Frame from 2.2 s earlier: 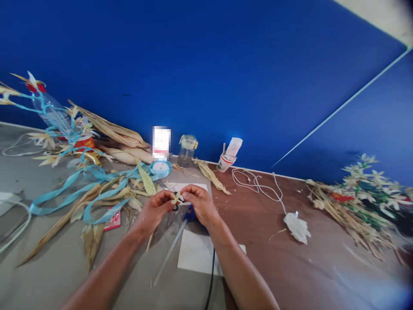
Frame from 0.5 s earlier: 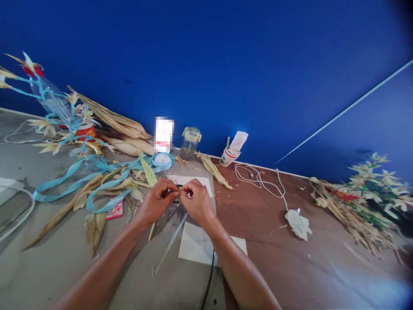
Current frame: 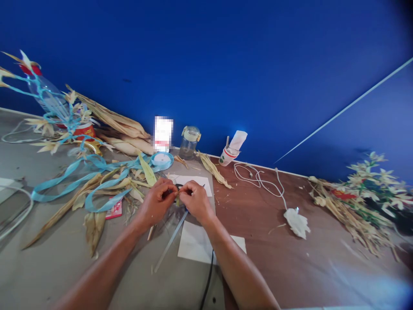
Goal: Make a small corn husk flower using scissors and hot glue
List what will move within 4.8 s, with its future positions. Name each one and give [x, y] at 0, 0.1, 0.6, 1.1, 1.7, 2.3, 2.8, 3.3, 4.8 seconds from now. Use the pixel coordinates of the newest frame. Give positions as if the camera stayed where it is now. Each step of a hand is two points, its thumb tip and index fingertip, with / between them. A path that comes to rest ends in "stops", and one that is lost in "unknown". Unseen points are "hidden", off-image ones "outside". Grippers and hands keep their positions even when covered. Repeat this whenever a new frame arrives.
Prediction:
small corn husk flower: [177, 195] [178, 195] [177, 190] [172, 189] [173, 190] [175, 185] [173, 188] stops
left hand: [176, 193]/[178, 196] [177, 194]/[178, 196] [175, 187]/[174, 189] [170, 184]/[168, 186] [171, 185]/[168, 187] [173, 187]/[173, 184] [175, 189]/[173, 186] [176, 190]/[176, 190] [173, 191]/[176, 190]
right hand: [183, 194]/[182, 197] [183, 195]/[182, 196] [184, 191]/[185, 191] [188, 186]/[189, 189] [180, 193]/[175, 193] [178, 189]/[177, 192] [177, 192]/[176, 194] [177, 188]/[178, 187] [178, 189]/[177, 189]

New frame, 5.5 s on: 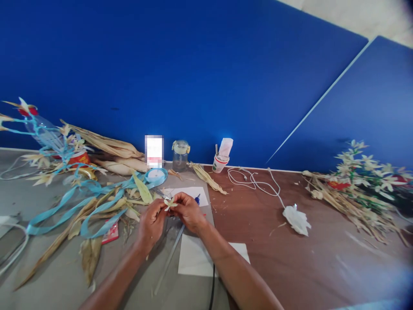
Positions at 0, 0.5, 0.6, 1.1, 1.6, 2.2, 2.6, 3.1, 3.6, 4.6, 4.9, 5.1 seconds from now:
small corn husk flower: [169, 204] [167, 198] [167, 198] [165, 200] [158, 199] [151, 195] [150, 195] [145, 194] [143, 194] [142, 194] [144, 195] [143, 192]
left hand: [168, 207]/[170, 212] [166, 201]/[169, 206] [166, 201]/[168, 206] [166, 201]/[169, 204] [160, 199]/[164, 200] [153, 195]/[155, 193] [152, 194]/[155, 196] [147, 193]/[149, 194] [145, 193]/[148, 195] [145, 194]/[147, 197] [148, 194]/[151, 194] [145, 193]/[147, 192]
right hand: [169, 207]/[174, 202] [173, 202]/[176, 197] [174, 200]/[177, 197] [176, 198]/[176, 197] [177, 197]/[173, 197] [178, 194]/[173, 193] [178, 194]/[173, 195] [160, 203]/[160, 203] [160, 195]/[159, 198] [157, 203]/[159, 203] [164, 193]/[162, 196] [166, 199]/[167, 202]

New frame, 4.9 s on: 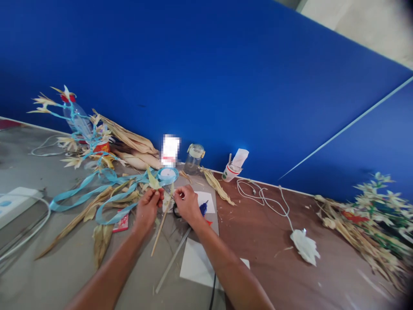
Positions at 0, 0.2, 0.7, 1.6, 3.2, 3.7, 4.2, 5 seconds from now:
small corn husk flower: [158, 191] [157, 188] [151, 187] [177, 200] [165, 196] [164, 197] [159, 194] [169, 199]
black-handled scissors: [177, 208] [177, 208] [177, 208] [177, 208] [184, 199] [190, 199] [182, 206] [192, 196]
left hand: [162, 191]/[164, 192] [160, 189]/[161, 189] [155, 188]/[157, 193] [181, 200]/[178, 201] [172, 197]/[171, 197] [172, 198]/[171, 197] [167, 194]/[166, 194] [177, 200]/[176, 201]
right hand: [176, 193]/[174, 195] [178, 199]/[178, 202] [157, 215]/[155, 212] [184, 199]/[183, 200] [185, 203]/[184, 200] [185, 207]/[181, 195] [182, 214]/[180, 205] [181, 202]/[188, 190]

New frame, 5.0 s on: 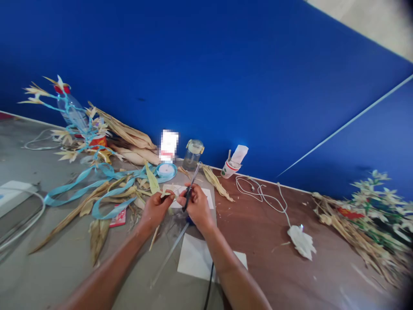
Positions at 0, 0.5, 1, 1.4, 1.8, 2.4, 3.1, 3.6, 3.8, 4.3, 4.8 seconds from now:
small corn husk flower: [166, 195] [168, 194] [169, 195] [167, 194] [151, 188] [152, 187] [151, 186] [148, 186] [148, 186] [152, 187] [153, 189]
black-handled scissors: [190, 189] [194, 188] [190, 190] [188, 191] [173, 206] [173, 205] [172, 205] [173, 204] [179, 203] [185, 209] [186, 210]
left hand: [176, 196]/[174, 197] [176, 195]/[175, 197] [176, 195]/[174, 199] [175, 194]/[173, 198] [161, 185]/[157, 195] [160, 186]/[160, 194] [158, 186]/[156, 196] [155, 184]/[155, 193] [156, 184]/[153, 197] [159, 187]/[153, 199] [161, 188]/[157, 198]
right hand: [179, 198]/[186, 185] [185, 193]/[191, 184] [181, 195]/[188, 186] [177, 197]/[184, 187] [171, 212]/[171, 202] [172, 213]/[169, 207] [172, 214]/[167, 208] [175, 214]/[168, 210] [178, 213]/[175, 209] [186, 222]/[182, 218] [188, 222]/[182, 217]

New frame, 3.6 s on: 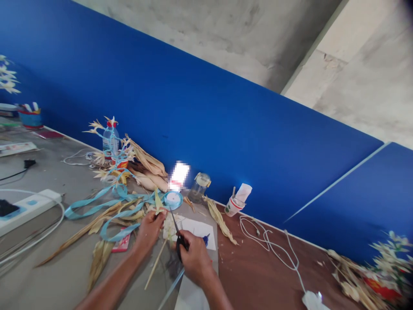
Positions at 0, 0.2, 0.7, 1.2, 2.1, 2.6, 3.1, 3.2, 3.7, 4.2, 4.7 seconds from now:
small corn husk flower: [159, 211] [159, 211] [164, 213] [164, 215] [163, 215] [167, 217] [170, 220] [171, 220] [175, 222] [174, 222] [171, 220]
black-handled scissors: [179, 234] [185, 234] [191, 241] [192, 243] [193, 249] [200, 241] [195, 222] [195, 222] [195, 222] [193, 224] [185, 228]
right hand: [180, 246]/[173, 240] [183, 245]/[180, 240] [190, 257]/[186, 252] [192, 257]/[186, 251] [195, 265]/[192, 264] [198, 253]/[193, 247] [187, 226]/[190, 218] [187, 226]/[191, 217] [187, 228]/[191, 219] [187, 228]/[190, 218] [184, 239]/[187, 225]

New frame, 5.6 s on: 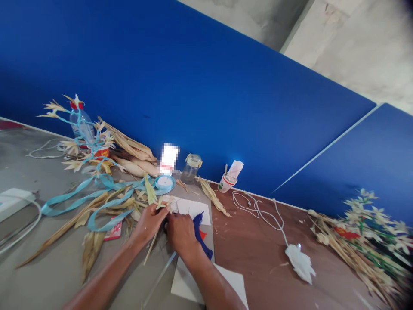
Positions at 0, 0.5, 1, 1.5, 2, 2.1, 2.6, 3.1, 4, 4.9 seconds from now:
small corn husk flower: [162, 205] [163, 205] [165, 207] [167, 207] stops
black-handled scissors: [172, 215] [173, 218] [172, 229] stops
left hand: [170, 207]/[171, 207] [170, 207]/[170, 209] [171, 207]/[171, 210] [172, 209]/[172, 212] [172, 211]/[172, 214] [173, 211]/[173, 215] [174, 212]/[171, 220] [175, 214]/[173, 219] [176, 208]/[170, 218] [177, 216]/[174, 222]
right hand: [170, 224]/[169, 214] [171, 230]/[168, 223] [184, 208]/[178, 209] [179, 211]/[174, 213] [179, 213]/[175, 217] [180, 214]/[176, 217] [180, 213]/[177, 217] [180, 213]/[177, 215] [187, 206]/[182, 205] [181, 213]/[178, 215]

